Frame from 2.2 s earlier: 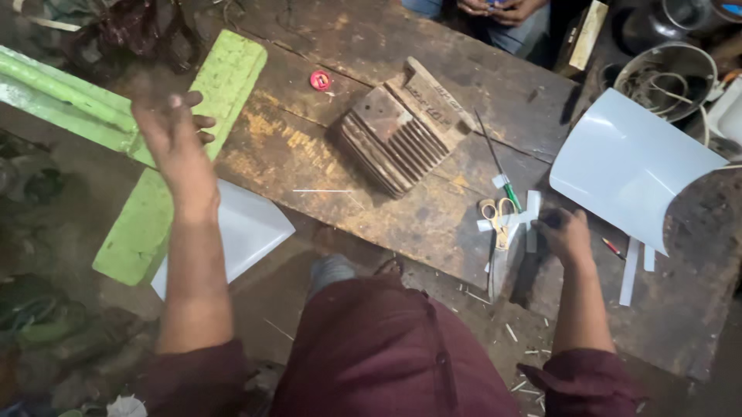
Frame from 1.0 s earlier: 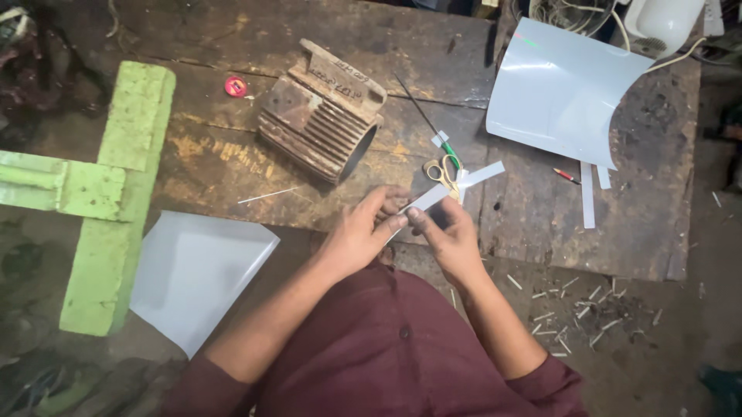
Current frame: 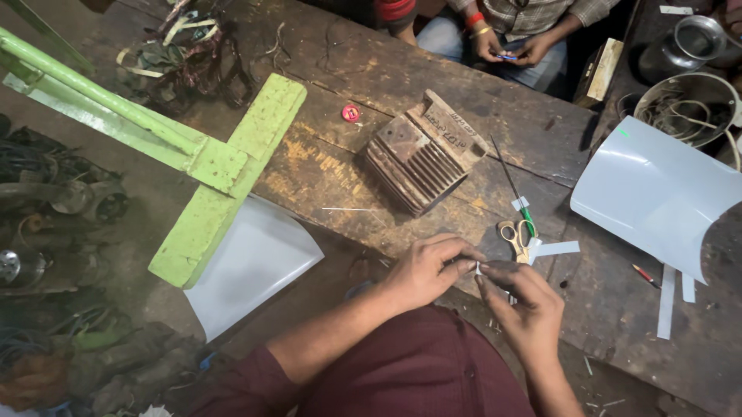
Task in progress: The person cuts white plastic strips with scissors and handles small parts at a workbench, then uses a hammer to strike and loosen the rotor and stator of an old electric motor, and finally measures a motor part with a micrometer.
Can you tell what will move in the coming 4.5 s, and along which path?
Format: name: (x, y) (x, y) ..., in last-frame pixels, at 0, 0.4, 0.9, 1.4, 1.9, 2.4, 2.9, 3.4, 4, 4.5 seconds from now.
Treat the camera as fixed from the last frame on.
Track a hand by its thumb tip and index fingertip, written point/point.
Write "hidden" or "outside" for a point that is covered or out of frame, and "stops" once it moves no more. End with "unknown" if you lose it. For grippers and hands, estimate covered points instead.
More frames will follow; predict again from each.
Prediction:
gold-handled scissors: (519, 247) (519, 247) (519, 247) (519, 247) (519, 247) (519, 247) (519, 247) (525, 258) (499, 266) (525, 266)
white plastic strip: (477, 269) (480, 270) (440, 278) (428, 237) (428, 247) (398, 270) (451, 264) (462, 231) (464, 227) (455, 225)
left hand: (468, 265)/(477, 256) (467, 268)/(474, 262) (458, 250)/(457, 240) (430, 240)/(431, 218) (421, 243)/(431, 236) (427, 250)/(432, 242) (446, 258)/(454, 251) (462, 265)/(477, 252) (457, 264)/(481, 247) (470, 260)/(491, 257)
right hand: (484, 283)/(488, 268) (482, 273)/(490, 272) (471, 268)/(474, 258) (445, 260)/(453, 241) (433, 262)/(438, 251) (439, 259)/(445, 261) (453, 276)/(460, 272) (508, 246)/(525, 237) (487, 252)/(496, 245) (506, 249)/(510, 256)

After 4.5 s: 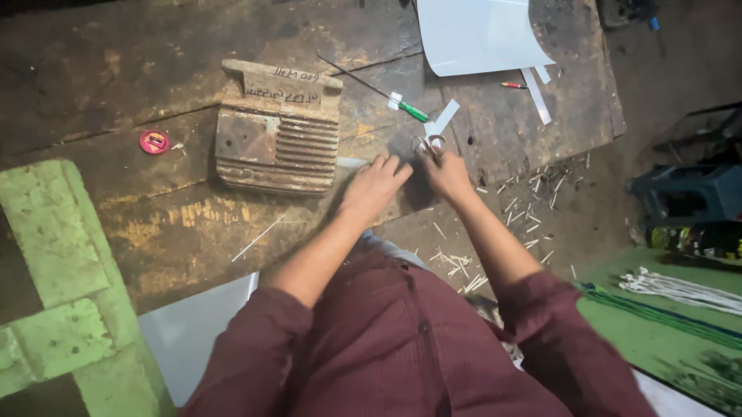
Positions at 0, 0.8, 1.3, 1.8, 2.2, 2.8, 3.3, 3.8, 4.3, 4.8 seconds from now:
gold-handled scissors: (434, 151) (445, 189) (421, 174) (425, 154) (418, 149) (424, 163) stops
white plastic strip: (357, 163) (355, 152) (364, 159) (360, 156) (409, 171) (348, 147) hidden hidden hidden (334, 143)
left hand: (393, 183)/(407, 167) (404, 156)/(405, 152) (389, 197)/(393, 167) (394, 190)/(402, 173) (394, 165)/(393, 146) (317, 217)/(303, 206) (309, 262)/(294, 257) (311, 266)/(297, 262) (310, 270)/(298, 265) (300, 267)/(287, 261)
right hand: (413, 151)/(418, 152) (426, 164)/(433, 156) (404, 169)/(409, 160) (411, 151)/(421, 138) (403, 186)/(414, 156) (350, 155)/(348, 140) (333, 154)/(327, 140) (327, 141)/(330, 126) (347, 152)/(334, 135) (342, 154)/(341, 140)

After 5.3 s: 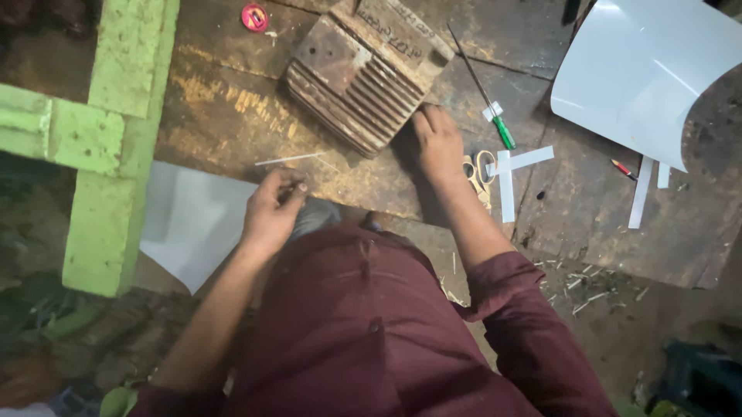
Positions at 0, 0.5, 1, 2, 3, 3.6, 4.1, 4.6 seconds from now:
ribbed metal motor housing: (366, 76) (383, 85) (363, 67) (376, 82) (361, 97) (298, 115) (304, 98) (312, 87)
white plastic strip: (523, 160) (523, 160) (523, 160) (523, 160) (523, 160) (538, 168) (519, 175) (467, 208)
left hand: (304, 187)/(301, 176) (290, 117)/(290, 111) (339, 72)/(339, 58) (321, 71)/(336, 61) (372, 126)/(354, 116) (324, 162)/(305, 149) (343, 155)/(325, 133) (354, 135)/(338, 118)
right hand: (418, 135)/(414, 113) (440, 144)/(443, 129) (432, 173)/(438, 161) (406, 148)/(419, 134) (543, 157)/(572, 142) (545, 151)/(565, 136) (536, 170)/(555, 139) (506, 182)/(509, 168)

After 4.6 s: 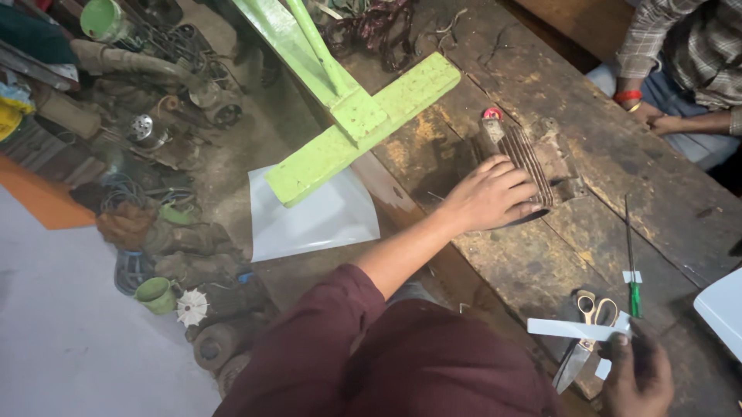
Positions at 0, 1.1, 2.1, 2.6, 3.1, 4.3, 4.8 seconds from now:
white plastic strip: (575, 330) (573, 331) (527, 293) (520, 264) (537, 283) (530, 300) (535, 240)
left hand: (534, 209)/(531, 192) (564, 315)/(577, 306) (559, 288)/(567, 279) (511, 260)/(523, 246) (526, 284)/(536, 280) (537, 300)/(543, 295) (552, 288)/(566, 285)
right hand: (619, 338)/(627, 329) (578, 330)/(586, 319) (565, 311)/(571, 310) (557, 310)/(566, 302) (537, 305)/(549, 305) (531, 318)/(541, 314) (582, 312)/(627, 316)

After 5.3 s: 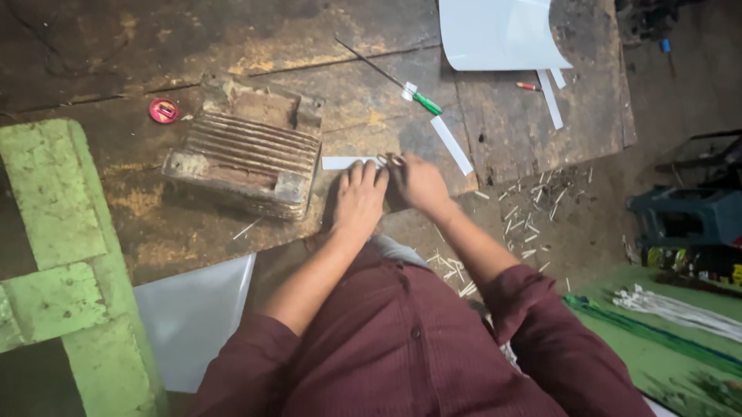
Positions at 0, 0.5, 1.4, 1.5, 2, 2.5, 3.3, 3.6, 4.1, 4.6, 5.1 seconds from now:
gold-handled scissors: (406, 168) (414, 176) (445, 192) (448, 194) (444, 197) (407, 181) (428, 139) (439, 148) stops
white plastic strip: (351, 163) (354, 161) (408, 186) (409, 211) (352, 154) (361, 154) (343, 166) (405, 172) (348, 183) (310, 168) (316, 171)
left hand: (378, 192)/(383, 168) (380, 192)/(384, 170) (405, 189)/(400, 179) (408, 193)/(401, 181) (403, 153)/(401, 147) (381, 191)/(389, 169) (393, 168)/(401, 158) (387, 168)/(384, 151) (330, 227)/(317, 215) (289, 274)/(281, 269) (291, 270)/(281, 265)
right hand: (390, 163)/(399, 154) (398, 161)/(391, 146) (416, 191)/(419, 182) (418, 193)/(417, 186) (423, 154)/(434, 139) (403, 168)/(399, 156) (430, 144)/(439, 125) (404, 183)/(411, 155) (348, 192)/(345, 177) (313, 174)/(312, 166) (320, 180)/(319, 162)

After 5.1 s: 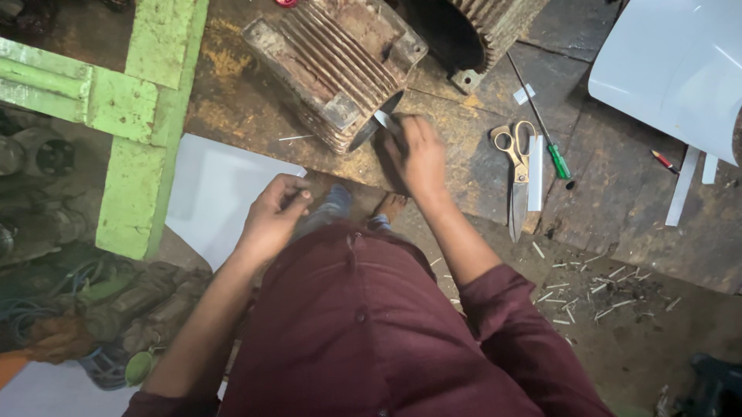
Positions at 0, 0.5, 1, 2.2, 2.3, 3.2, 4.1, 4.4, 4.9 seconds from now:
white plastic strip: (536, 173) (536, 173) (536, 173) hidden hidden (537, 175) (474, 240) (464, 254) (458, 255)
left hand: (310, 196)/(305, 187) (306, 190)/(303, 182) (277, 147)/(279, 143) (324, 92)/(328, 65) (328, 93)/(333, 69) (209, 114)/(208, 107) (456, 227)/(463, 215) (447, 230)/(458, 216) (449, 229)/(449, 215)
right hand: (383, 131)/(392, 114) (381, 132)/(391, 121) (385, 137)/(393, 127) (400, 181)/(409, 154) (402, 184)/(413, 159) (539, 203)/(558, 211) (479, 231)/(483, 222) (461, 246)/(467, 231) (459, 231)/(469, 226)

